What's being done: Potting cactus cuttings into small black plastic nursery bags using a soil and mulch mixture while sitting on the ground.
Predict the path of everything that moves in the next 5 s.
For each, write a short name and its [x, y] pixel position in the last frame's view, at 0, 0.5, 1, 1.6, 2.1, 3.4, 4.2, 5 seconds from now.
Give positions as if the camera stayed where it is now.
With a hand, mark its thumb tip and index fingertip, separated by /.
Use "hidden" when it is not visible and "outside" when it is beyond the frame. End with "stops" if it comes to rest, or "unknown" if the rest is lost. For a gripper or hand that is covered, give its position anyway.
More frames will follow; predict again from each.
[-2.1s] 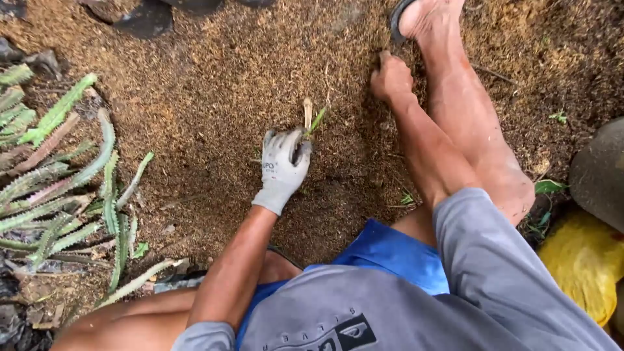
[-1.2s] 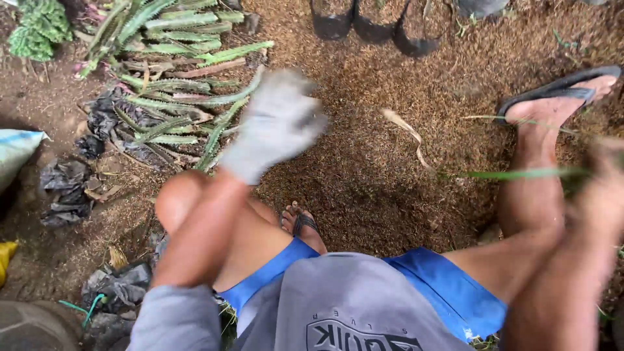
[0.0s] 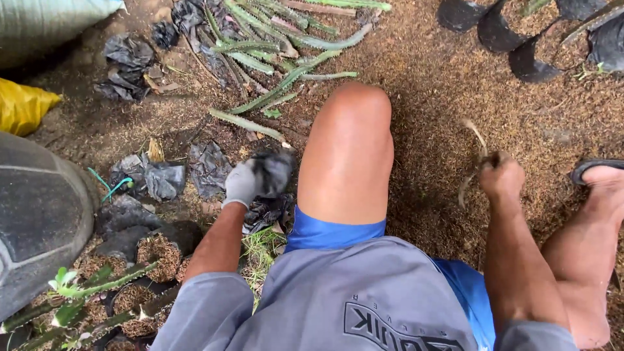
dry pale leaf strip: [483, 156] [549, 220] outside stops
crumpled grey-black plastic bag: [271, 174] [270, 55] [573, 162] [616, 160] [588, 165] hidden [241, 183] hidden
small black nursery bag: hidden hidden hidden hidden hidden [403, 128] [366, 233] [418, 121]
left hand: [257, 169]/[253, 171] [242, 89]/[245, 90] [574, 159]/[594, 153] [545, 119]/[585, 89] [572, 127]/[586, 92] [278, 145]/[266, 130] [260, 128]/[267, 136] [227, 174]/[225, 170]
right hand: [488, 160]/[487, 166] outside [549, 179]/[621, 133] outside [611, 216]/[618, 217] [424, 134]/[427, 126] [372, 240]/[372, 238] [430, 136]/[436, 129]

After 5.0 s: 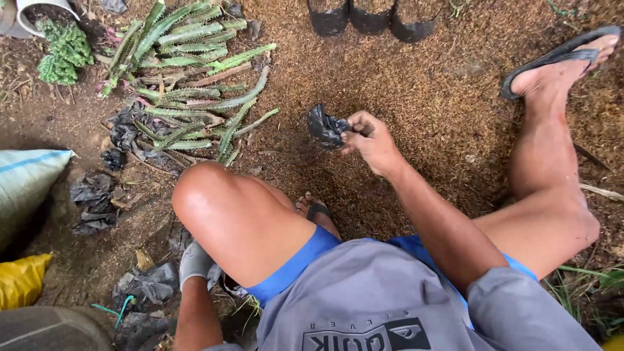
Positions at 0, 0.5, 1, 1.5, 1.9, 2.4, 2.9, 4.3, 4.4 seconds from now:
small black nursery bag: [327, 128] [359, 118] [383, 135] [393, 146] [365, 134] [370, 142] [389, 157] [370, 150] [365, 140]
left hand: [211, 249]/[210, 245] [351, 152]/[318, 98] [339, 110]/[338, 127] [386, 154]/[390, 130] [347, 127]/[349, 115] [345, 126]/[351, 118] [375, 152]/[376, 140] [350, 134]/[348, 132] [344, 126]/[343, 126]
right hand: [343, 135]/[345, 126] [379, 127]/[380, 117] [434, 128]/[439, 124] [395, 140]/[406, 122] [392, 146]/[392, 127] [400, 142]/[396, 136] [409, 139]/[407, 145] [383, 147]/[382, 144] [409, 105]/[422, 86]

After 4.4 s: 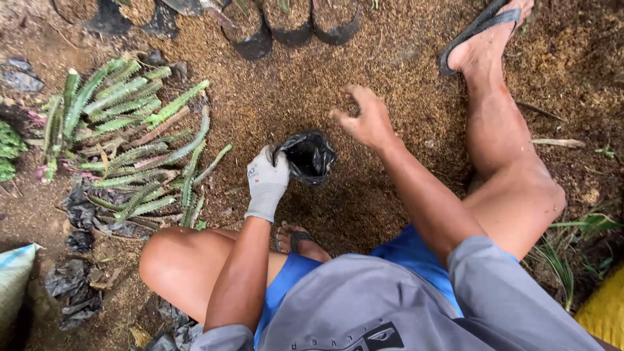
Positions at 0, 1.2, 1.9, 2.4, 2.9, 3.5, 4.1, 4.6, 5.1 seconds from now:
small black nursery bag: [307, 157] [303, 133] [306, 136] [320, 134] [322, 135] [314, 139] [331, 138] [332, 139] [332, 131]
left hand: [282, 150]/[282, 149] [328, 159]/[329, 145] [321, 153]/[317, 137] [298, 140]/[298, 139] [312, 133]/[296, 125] [296, 141]/[291, 136] [310, 147]/[302, 137] [309, 148]/[306, 136] [318, 143]/[310, 140]
right hand: [337, 113]/[343, 92] [334, 127]/[335, 129] [315, 123]/[339, 123] [354, 112]/[356, 99] [367, 148]/[370, 125] [311, 171]/[320, 155] [348, 139]/[343, 123] [359, 133]/[356, 124] [347, 166]/[343, 148]

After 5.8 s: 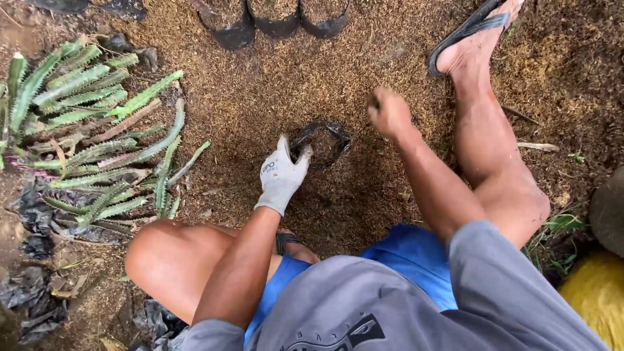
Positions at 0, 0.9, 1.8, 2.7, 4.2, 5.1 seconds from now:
small black nursery bag: [321, 144] [317, 139] [323, 140] [322, 136] [306, 104] [306, 104]
left hand: [308, 147]/[285, 136] [302, 145]/[299, 149] [312, 156]/[297, 135] [301, 145]/[290, 139] [133, 276]/[128, 301] [94, 78]/[46, 53]
right hand: [369, 107]/[370, 103] [334, 120]/[379, 105] [346, 130]/[340, 127] [329, 168]/[319, 154] [335, 163]/[320, 139] [391, 21]/outside

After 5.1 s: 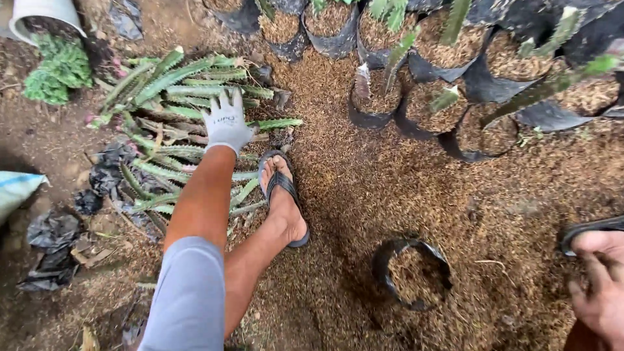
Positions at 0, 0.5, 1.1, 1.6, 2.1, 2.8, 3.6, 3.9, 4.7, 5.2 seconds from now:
long cactus cutting with pink tip: hidden hidden [207, 182] [207, 182] [207, 182] [204, 197] [142, 163] [477, 262] outside outside
dark green cactus cutting: [174, 78] [174, 78] [226, 183] [210, 237] [210, 237] [210, 237] hidden hidden hidden hidden
left hand: [253, 129]/[232, 89] [269, 114]/[263, 95] [232, 291]/[242, 273] [249, 259]/[223, 264] [231, 258]/[222, 255] [218, 243]/[223, 245] [128, 308]/[115, 274] outside outside outside/[449, 350]
right hand: [571, 278]/[582, 252] [606, 307]/[623, 285] outside/[619, 340] outside outside outside outside outside outside outside

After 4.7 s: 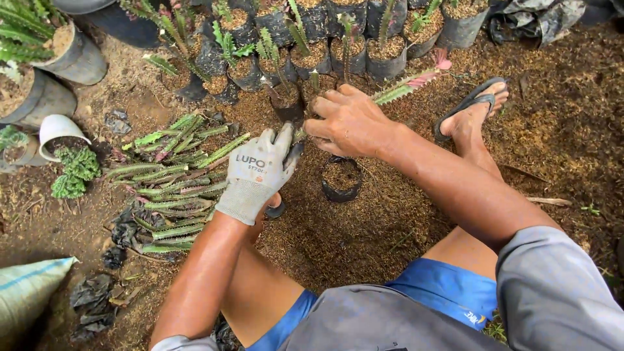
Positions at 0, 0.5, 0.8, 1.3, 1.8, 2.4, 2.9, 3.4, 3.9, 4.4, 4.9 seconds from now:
long cactus cutting with pink tip: [378, 98] [395, 100] [393, 114] [321, 106] [317, 107] [324, 116] [332, 126] [412, 104] [407, 98] [413, 111] [391, 129]
left hand: [293, 152]/[286, 129] [311, 141]/[301, 131] [312, 131]/[301, 133] [313, 117]/[302, 111] [318, 126]/[301, 108] [310, 139]/[307, 119] [305, 145]/[316, 129] [314, 152]/[295, 145] [322, 158]/[335, 134] [326, 146]/[326, 127] [318, 141]/[314, 124]
right hand: [321, 138]/[316, 127] [334, 130]/[332, 120] [325, 117]/[326, 110] [326, 115]/[322, 108] [326, 113]/[321, 105] [339, 116]/[333, 117] [341, 123]/[337, 123] [355, 129]/[340, 123] [343, 121]/[342, 119] [358, 124]/[348, 129] [369, 134]/[358, 128]

